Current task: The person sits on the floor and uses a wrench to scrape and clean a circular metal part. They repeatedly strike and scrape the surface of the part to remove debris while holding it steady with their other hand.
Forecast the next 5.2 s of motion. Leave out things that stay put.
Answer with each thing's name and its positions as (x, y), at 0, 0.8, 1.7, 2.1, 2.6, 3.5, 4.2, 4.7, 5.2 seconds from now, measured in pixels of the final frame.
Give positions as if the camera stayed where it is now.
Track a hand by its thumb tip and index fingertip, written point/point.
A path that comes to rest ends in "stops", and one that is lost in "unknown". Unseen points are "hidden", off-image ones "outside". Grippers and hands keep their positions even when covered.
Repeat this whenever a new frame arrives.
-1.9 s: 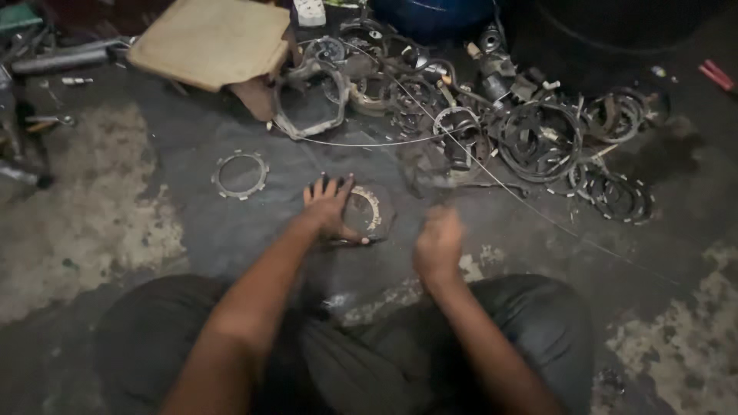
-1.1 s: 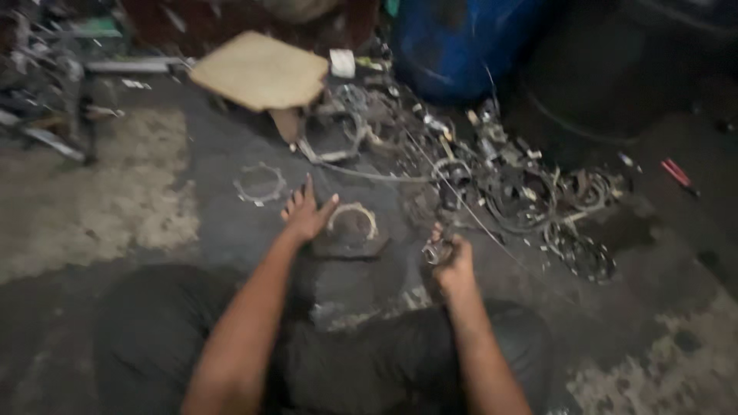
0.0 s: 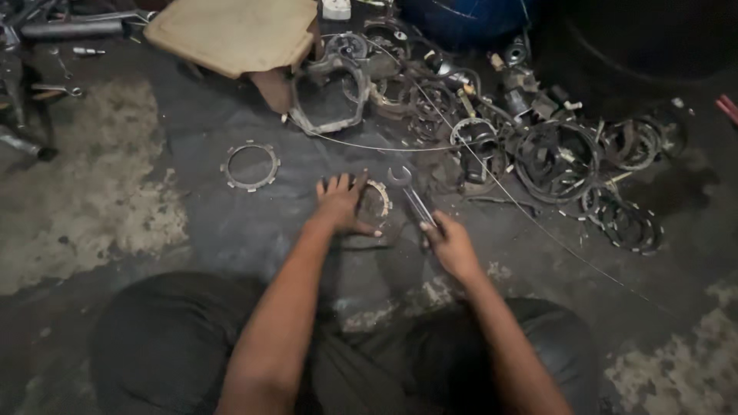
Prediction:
silver open-ended wrench: (421, 211) (451, 203) (411, 235) (421, 216) (431, 205) (450, 186) (438, 185) (427, 210) (417, 233)
right hand: (422, 228)/(425, 231) (457, 227)/(454, 227) (429, 237)/(437, 246) (427, 219)/(429, 219) (426, 232)/(429, 235) (448, 199)/(450, 202) (445, 203)/(447, 209) (433, 231)/(438, 231) (425, 242)/(437, 246)

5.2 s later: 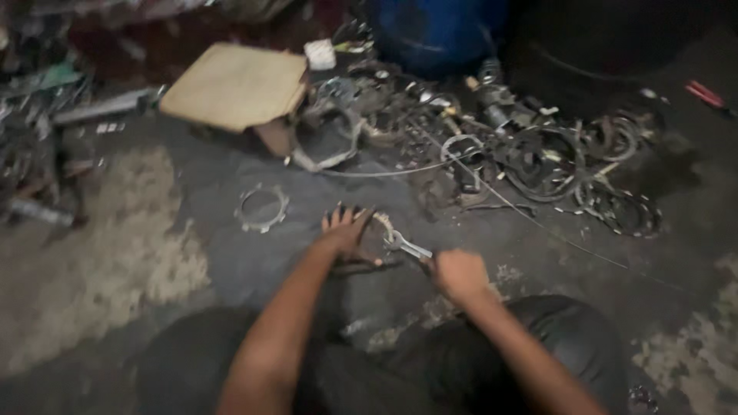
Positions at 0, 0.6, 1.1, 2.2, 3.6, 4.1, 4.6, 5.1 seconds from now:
silver open-ended wrench: (420, 252) (430, 220) (418, 230) (415, 246) (440, 204) (419, 234) (417, 263) (410, 249)
left hand: (375, 268)/(371, 205) (380, 265)/(375, 206) (386, 261)/(373, 205) (380, 262)/(362, 197) (386, 253)/(361, 200) (381, 254)/(360, 197) (381, 259)/(359, 200) (380, 261)/(356, 205)
right hand: (428, 260)/(440, 264) (431, 223)/(437, 227) (420, 235)/(426, 228) (414, 249)/(420, 245) (439, 210)/(440, 222) (424, 249)/(424, 242) (408, 251)/(418, 259) (403, 251)/(420, 260)

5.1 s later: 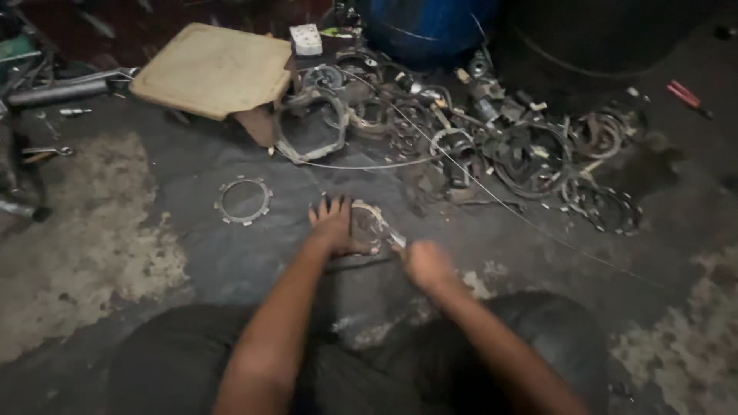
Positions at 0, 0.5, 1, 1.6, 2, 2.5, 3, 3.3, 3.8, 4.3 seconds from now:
silver open-ended wrench: (400, 246) (415, 231) (437, 249) (431, 269) (445, 236) (439, 219) (405, 252) (402, 260) stops
left hand: (369, 258)/(342, 199) (373, 256)/(346, 189) (365, 275)/(354, 200) (363, 276)/(334, 207) (369, 266)/(342, 201) (374, 258)/(353, 199) stops
right hand: (393, 248)/(410, 256) (416, 229)/(417, 249) (433, 238)/(428, 247) (429, 268)/(427, 272) (442, 236)/(439, 237) (434, 223)/(435, 224) (404, 249)/(407, 249) (408, 259)/(407, 257) (440, 221)/(437, 218) (397, 262)/(401, 265)

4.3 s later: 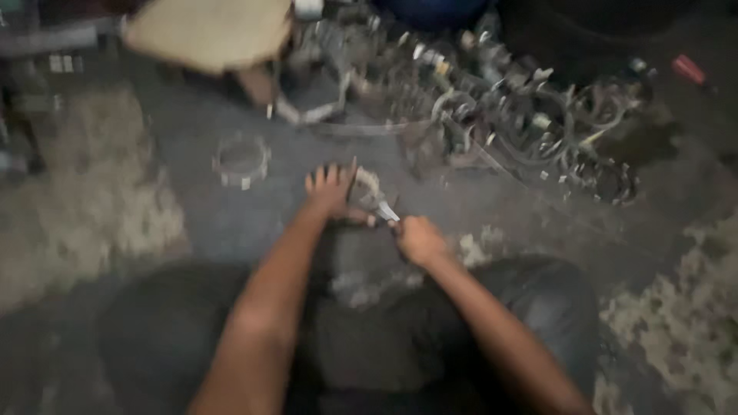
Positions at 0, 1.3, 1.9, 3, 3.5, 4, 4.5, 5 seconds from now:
silver open-ended wrench: (393, 219) (428, 203) (434, 200) (438, 187) (421, 162) (395, 217) (423, 149) (400, 217)
left hand: (369, 225)/(352, 160) (369, 235)/(343, 174) (382, 229)/(345, 174) (380, 223)/(346, 171) (374, 220)/(353, 170) (373, 219)/(353, 165) (380, 214)/(355, 163) (375, 224)/(352, 172)
right hand: (393, 222)/(397, 225) (434, 198)/(427, 200) (437, 212)/(435, 194) (445, 198)/(448, 177) (432, 200)/(428, 175) (406, 225)/(395, 204) (426, 200)/(424, 172) (412, 210)/(404, 199)

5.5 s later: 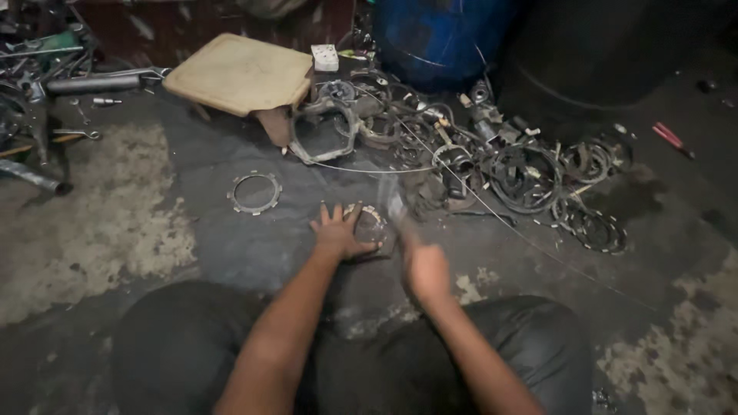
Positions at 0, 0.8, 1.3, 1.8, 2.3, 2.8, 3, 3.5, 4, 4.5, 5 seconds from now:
silver open-ended wrench: (404, 225) (415, 217) (397, 239) (411, 232) (425, 226) (403, 241) (401, 210) (400, 226) (399, 239) (399, 208) (419, 198)
left hand: (377, 251)/(358, 204) (358, 255)/(364, 204) (365, 248)/(363, 194) (362, 250)/(363, 198) (355, 256)/(363, 197) (359, 250)/(354, 196) (360, 250)/(355, 197) (362, 248)/(357, 194) (360, 248)/(356, 194) (362, 247)/(358, 192) (365, 245)/(356, 188)
right hand: (405, 247)/(402, 224) (419, 228)/(415, 232) (402, 248)/(410, 252) (424, 213)/(420, 214) (427, 236)/(432, 241) (406, 247)/(411, 247) (408, 218)/(408, 224) (417, 204)/(418, 210) (399, 242)/(410, 248) (411, 223)/(411, 222) (419, 205)/(422, 207)

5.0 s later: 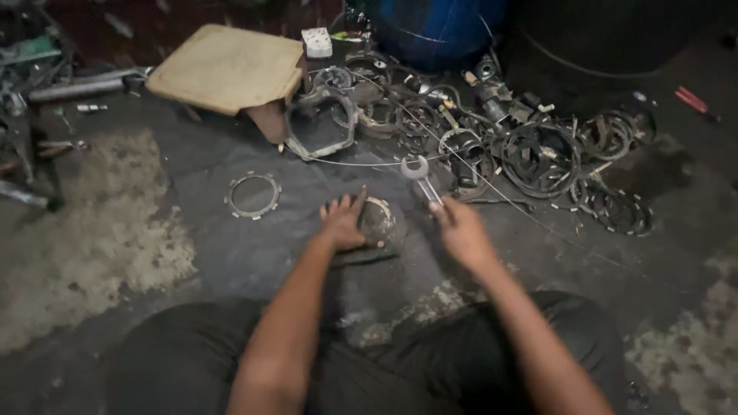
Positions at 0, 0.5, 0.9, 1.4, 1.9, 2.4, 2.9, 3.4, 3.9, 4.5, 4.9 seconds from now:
silver open-ended wrench: (432, 197) (415, 194) (417, 198) (418, 203) (414, 253) (415, 235) (416, 217) (411, 257) (468, 240) (428, 235) (421, 245)
left hand: (376, 248)/(363, 187) (378, 252)/(367, 190) (380, 243)/(363, 183) (380, 259)/(368, 195) (379, 260)/(371, 191) (378, 257)/(367, 190) (378, 255)/(368, 186) (374, 257)/(361, 191) (335, 195)/(301, 174) (385, 240)/(346, 188) (384, 240)/(354, 183)
right hand: (433, 205)/(435, 207) (429, 219)/(428, 214) (431, 197)/(433, 195) (428, 223)/(430, 223) (417, 255)/(432, 258) (430, 217)/(428, 221) (425, 217)/(427, 217) (421, 264)/(422, 263) (473, 227)/(466, 226) (428, 245)/(427, 233) (421, 244)/(430, 255)

